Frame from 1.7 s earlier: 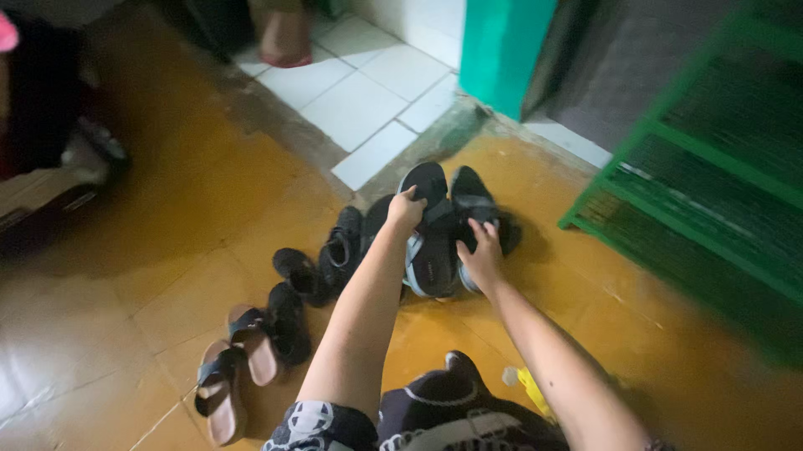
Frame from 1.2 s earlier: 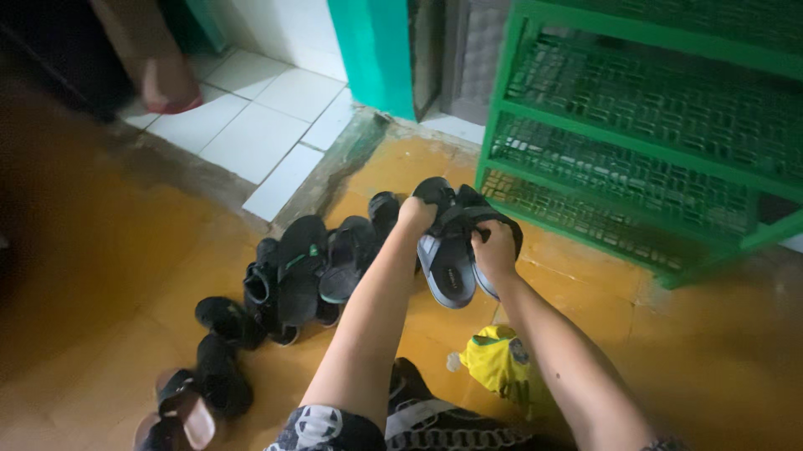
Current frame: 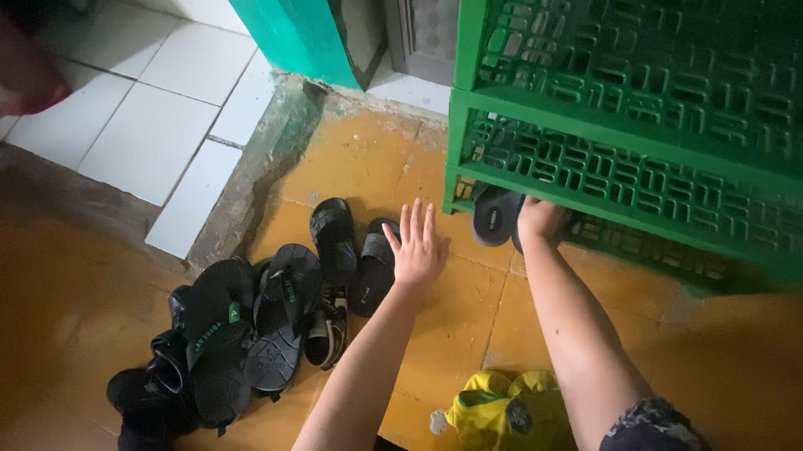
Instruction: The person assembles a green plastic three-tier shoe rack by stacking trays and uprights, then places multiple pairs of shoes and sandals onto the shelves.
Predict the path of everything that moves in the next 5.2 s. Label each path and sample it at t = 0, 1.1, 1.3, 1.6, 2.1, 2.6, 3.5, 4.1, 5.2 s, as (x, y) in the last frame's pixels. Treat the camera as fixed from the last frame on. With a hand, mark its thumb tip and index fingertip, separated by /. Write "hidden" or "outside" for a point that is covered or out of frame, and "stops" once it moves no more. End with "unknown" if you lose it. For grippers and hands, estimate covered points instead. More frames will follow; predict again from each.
pair of black flip-flops with green logo: (251, 328) (251, 328) (251, 328) (251, 328) (251, 328) (251, 328) (269, 319) (276, 319) (381, 273)
left hand: (447, 242)/(428, 205) (456, 251)/(436, 214) (453, 253)/(432, 218) (453, 253)/(431, 218) (449, 254)/(428, 221) (415, 247)/(390, 209) (308, 316)/(290, 297) (315, 312)/(302, 298) (401, 241)/(388, 235)
right hand: (533, 184)/(540, 180) (502, 249)/(546, 222) (497, 248)/(516, 222) (486, 236)/(510, 214) (479, 245)/(471, 228) (427, 250)/(418, 224) (329, 305)/(307, 284) (351, 301)/(334, 278) (445, 290)/(432, 260)

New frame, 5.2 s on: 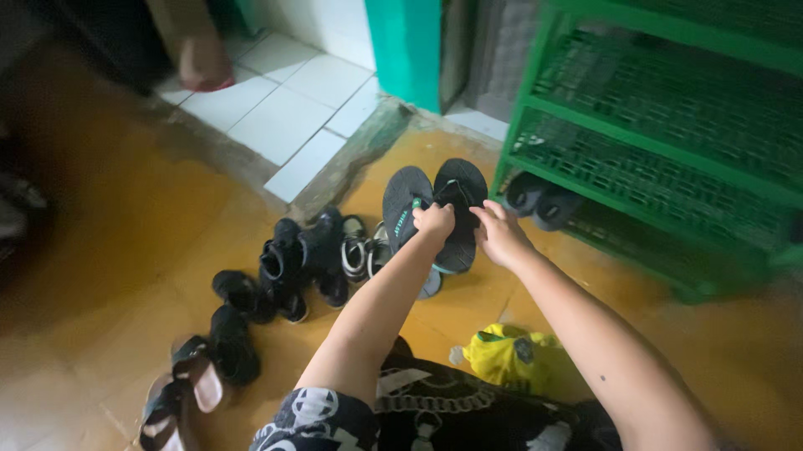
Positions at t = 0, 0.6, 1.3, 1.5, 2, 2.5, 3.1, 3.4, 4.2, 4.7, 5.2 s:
pair of black flip-flops with green logo: (435, 215) (548, 253) (594, 244) (599, 246) (608, 262) (630, 254) (627, 264) stops
black and cream sneaker: (354, 248) (354, 248) (354, 248) (354, 248) (354, 248) (354, 248) (354, 248) (354, 248) (354, 248) (354, 248) (359, 265)
black and cream sneaker: (380, 251) (380, 251) (380, 251) (380, 251) (380, 251) (380, 251) (380, 251) (380, 251) (380, 251) (380, 251) (388, 274)
left hand: (450, 206)/(439, 206) (563, 243)/(552, 244) (612, 244)/(601, 234) (619, 244)/(612, 231) (629, 243)/(629, 234) (591, 236)/(595, 220) (513, 224)/(512, 182) (448, 223)/(428, 180) (312, 293)/(281, 269) (342, 280)/(334, 257) (369, 290)/(372, 290)
right hand: (480, 233)/(474, 209) (573, 268)/(576, 248) (593, 270)/(625, 242) (600, 257)/(633, 233) (622, 271)/(648, 246) (606, 243)/(626, 213) (525, 222)/(534, 189) (459, 223)/(459, 183) (343, 253)/(326, 223) (364, 261)/(351, 236) (381, 284)/(384, 283)

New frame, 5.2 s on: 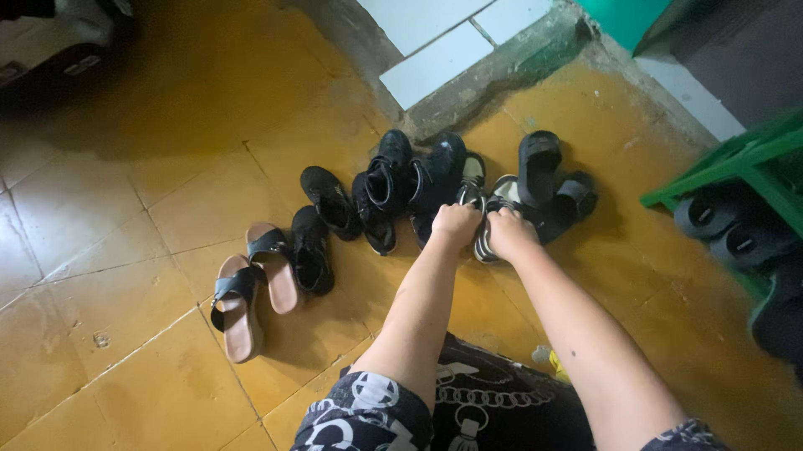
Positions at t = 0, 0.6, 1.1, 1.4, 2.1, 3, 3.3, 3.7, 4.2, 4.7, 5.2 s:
black and cream sneaker: (469, 190) (467, 193) (467, 195) (477, 211) (590, 207) outside outside outside outside outside outside
black and cream sneaker: (499, 215) (499, 217) (500, 217) (511, 231) (671, 275) hidden outside outside outside outside outside
left hand: (470, 223)/(471, 224) (464, 240)/(463, 229) (465, 230)/(466, 227) (478, 220)/(480, 208) (601, 203)/(614, 156) outside outside outside outside outside outside
right hand: (490, 225)/(491, 223) (483, 252)/(478, 251) (489, 241)/(487, 236) (514, 226)/(509, 220) (631, 251)/(661, 215) outside outside outside outside outside outside

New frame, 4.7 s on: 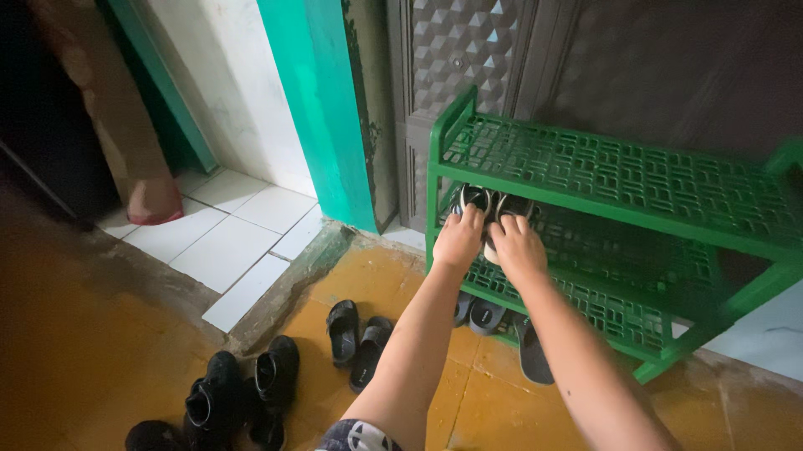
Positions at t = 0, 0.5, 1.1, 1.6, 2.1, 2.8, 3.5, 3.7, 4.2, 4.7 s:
black ankle boot: (213, 392) (213, 392) (213, 392) (213, 392) (213, 392) (213, 392) (213, 392) (213, 392) (217, 409) (229, 394)
black ankle boot: (276, 371) (276, 371) (276, 371) (276, 371) (276, 371) (276, 371) (276, 371) (276, 371) (288, 382) (295, 396)
left hand: (476, 233)/(477, 213) (473, 222)/(474, 205) (464, 242)/(471, 206) (436, 255)/(447, 217) (278, 303)/(284, 253) (181, 380)/(173, 338) (239, 438)/(237, 424) (243, 441)/(242, 430) (249, 432)/(251, 429) (262, 406)/(261, 404)
right hand: (499, 242)/(497, 232) (497, 232)/(496, 223) (496, 241)/(486, 224) (471, 257)/(456, 232) (353, 305)/(322, 270) (261, 354)/(226, 332) (295, 418)/(275, 396) (301, 426)/(284, 408) (304, 424)/(297, 422) (309, 405)/(304, 405)

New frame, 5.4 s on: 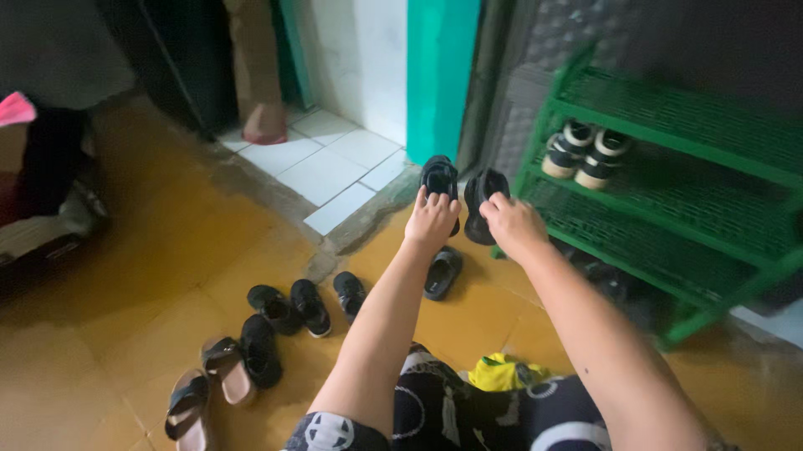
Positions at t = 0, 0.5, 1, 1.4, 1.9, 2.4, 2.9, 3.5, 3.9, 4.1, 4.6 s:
black ankle boot: (438, 185) (571, 197) (641, 199) (640, 187) (646, 174) (644, 167) (648, 190) stops
black ankle boot: (486, 204) (617, 215) (685, 217) (687, 203) (686, 184) (684, 179) (685, 203) stops
left hand: (449, 216)/(450, 207) (562, 229)/(566, 226) (626, 228)/(629, 224) (625, 217)/(628, 213) (627, 210)/(637, 203) (631, 196)/(641, 187) (626, 204)/(634, 192) (542, 226)/(548, 187) (447, 238)/(440, 196) (425, 245)/(418, 207) (387, 291)/(381, 262)
right hand: (492, 216)/(489, 214) (614, 225)/(611, 222) (679, 234)/(675, 226) (684, 226)/(681, 220) (672, 211)/(669, 203) (669, 201)/(667, 192) (666, 204)/(665, 196) (573, 225)/(574, 190) (477, 229)/(468, 196) (455, 236)/(447, 205) (423, 281)/(413, 257)

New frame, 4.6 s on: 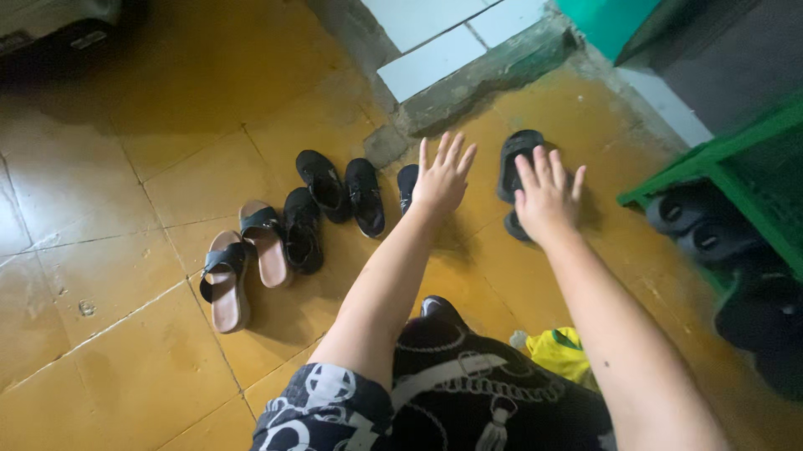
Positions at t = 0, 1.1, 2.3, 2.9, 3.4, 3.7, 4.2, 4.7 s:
black sneaker with white sole: (364, 197) (370, 197) (661, 214) outside outside outside outside outside
black sneaker with white sole: (409, 187) (419, 209) (714, 242) outside outside outside outside outside
left hand: (464, 184)/(471, 145) (396, 228)/(394, 224) (623, 228)/(631, 218) outside outside outside outside outside
right hand: (518, 193)/(521, 156) (426, 247)/(423, 238) (675, 259)/(675, 249) outside outside outside outside outside

